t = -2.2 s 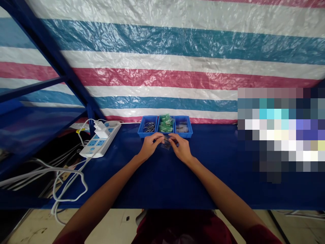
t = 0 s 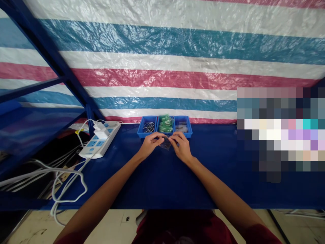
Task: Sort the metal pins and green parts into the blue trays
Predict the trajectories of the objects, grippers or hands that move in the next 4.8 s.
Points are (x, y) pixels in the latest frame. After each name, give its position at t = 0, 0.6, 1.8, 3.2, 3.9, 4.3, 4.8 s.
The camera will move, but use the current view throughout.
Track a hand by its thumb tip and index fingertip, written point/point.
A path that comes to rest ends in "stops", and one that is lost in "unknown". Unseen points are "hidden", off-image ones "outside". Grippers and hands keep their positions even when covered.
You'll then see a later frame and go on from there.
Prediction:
right hand: (170, 139)/(167, 140) (169, 139)/(167, 138) (177, 145)/(178, 141) (167, 142)/(169, 142) (169, 141)/(166, 142) stops

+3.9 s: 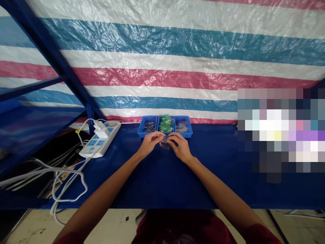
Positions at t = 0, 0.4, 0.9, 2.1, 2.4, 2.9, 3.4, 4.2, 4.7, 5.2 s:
small clear plastic bag: (166, 140) (167, 140) (166, 140) (166, 140) (167, 139) (166, 139) (166, 138) (166, 140) (164, 141) (180, 128)
left hand: (164, 137)/(164, 136) (167, 140)/(165, 144) (164, 138)/(164, 140) (164, 139)/(167, 138) (165, 139)/(165, 133) (166, 140)/(166, 140) (163, 136)/(167, 137) (166, 140)/(165, 142) (159, 134)/(161, 138) (164, 138)/(165, 138)
right hand: (169, 141)/(166, 142) (170, 139)/(168, 141) (170, 139)/(169, 141) (170, 139)/(168, 141) (174, 140)/(167, 135) (170, 139)/(168, 140) (171, 139)/(168, 139) (170, 139)/(168, 142) (168, 141)/(169, 143) (181, 132)/(180, 130)

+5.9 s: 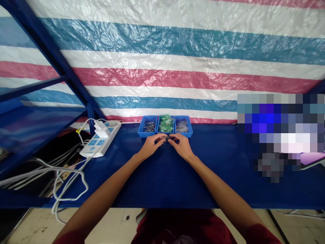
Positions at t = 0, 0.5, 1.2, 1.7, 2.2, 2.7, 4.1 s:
left hand: (165, 140)/(168, 137) (164, 137)/(164, 136) (165, 139)/(164, 140) (166, 140)/(165, 141) (165, 137)/(162, 142) (164, 136)/(164, 136) (161, 131)/(163, 130)

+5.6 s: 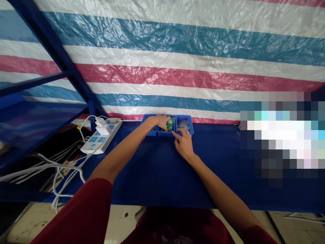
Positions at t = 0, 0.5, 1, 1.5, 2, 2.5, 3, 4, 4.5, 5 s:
bunch of bagged green parts: (168, 124) (168, 124) (168, 122) (164, 111) (167, 141) (167, 143) (168, 145) (165, 146) stops
left hand: (167, 132)/(170, 121) (168, 130)/(170, 121) (169, 129)/(169, 119) (166, 117)/(164, 107) (167, 149)/(168, 139) (169, 146)/(164, 136) (170, 144)/(167, 136) (173, 151)/(174, 141) (172, 145)/(172, 136) (174, 147)/(173, 135)
right hand: (177, 138)/(171, 132) (176, 139)/(171, 132) (176, 139)/(171, 132) (178, 136)/(173, 131) (186, 131)/(180, 129) (183, 132)/(179, 131) stops

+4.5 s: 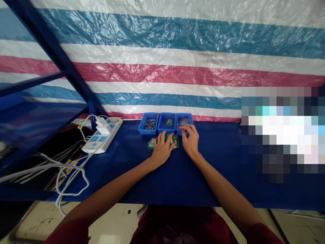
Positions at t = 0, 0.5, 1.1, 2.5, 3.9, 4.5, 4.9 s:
single bag of green parts: (169, 123) (169, 123) (169, 123) (169, 123) hidden (165, 133) (165, 132)
left hand: (173, 143)/(173, 134) (175, 146)/(174, 133) (168, 140)/(167, 135) (154, 132)/(157, 129) (169, 119)/(174, 116) (171, 163)/(177, 146) (168, 151)/(175, 141)
right hand: (185, 130)/(179, 130) (184, 131)/(179, 129) (179, 135)/(176, 136) (179, 135)/(179, 129) (182, 131)/(180, 131) (183, 131)/(180, 132) (183, 132)/(183, 133)

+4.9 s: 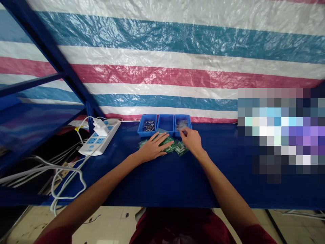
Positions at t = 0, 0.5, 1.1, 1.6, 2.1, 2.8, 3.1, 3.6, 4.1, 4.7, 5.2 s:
bunch of clear plastic bags: (182, 124) (182, 124) (182, 124) (182, 124) (182, 124) (182, 124) (182, 124) (183, 128) (183, 127) (180, 114) (167, 139)
left hand: (166, 153)/(173, 142) (162, 152)/(167, 139) (162, 151)/(167, 138) (179, 126)/(181, 121) (181, 128)/(186, 124) (184, 129)/(189, 129) (181, 131)/(188, 130) (180, 130)/(188, 129) (182, 127)/(187, 129) (182, 115)/(186, 115) (164, 140)/(167, 141)
right hand: (182, 133)/(181, 134) (181, 155)/(179, 146) (185, 147)/(179, 142) (190, 138)/(185, 136) (191, 137)/(188, 130) stops

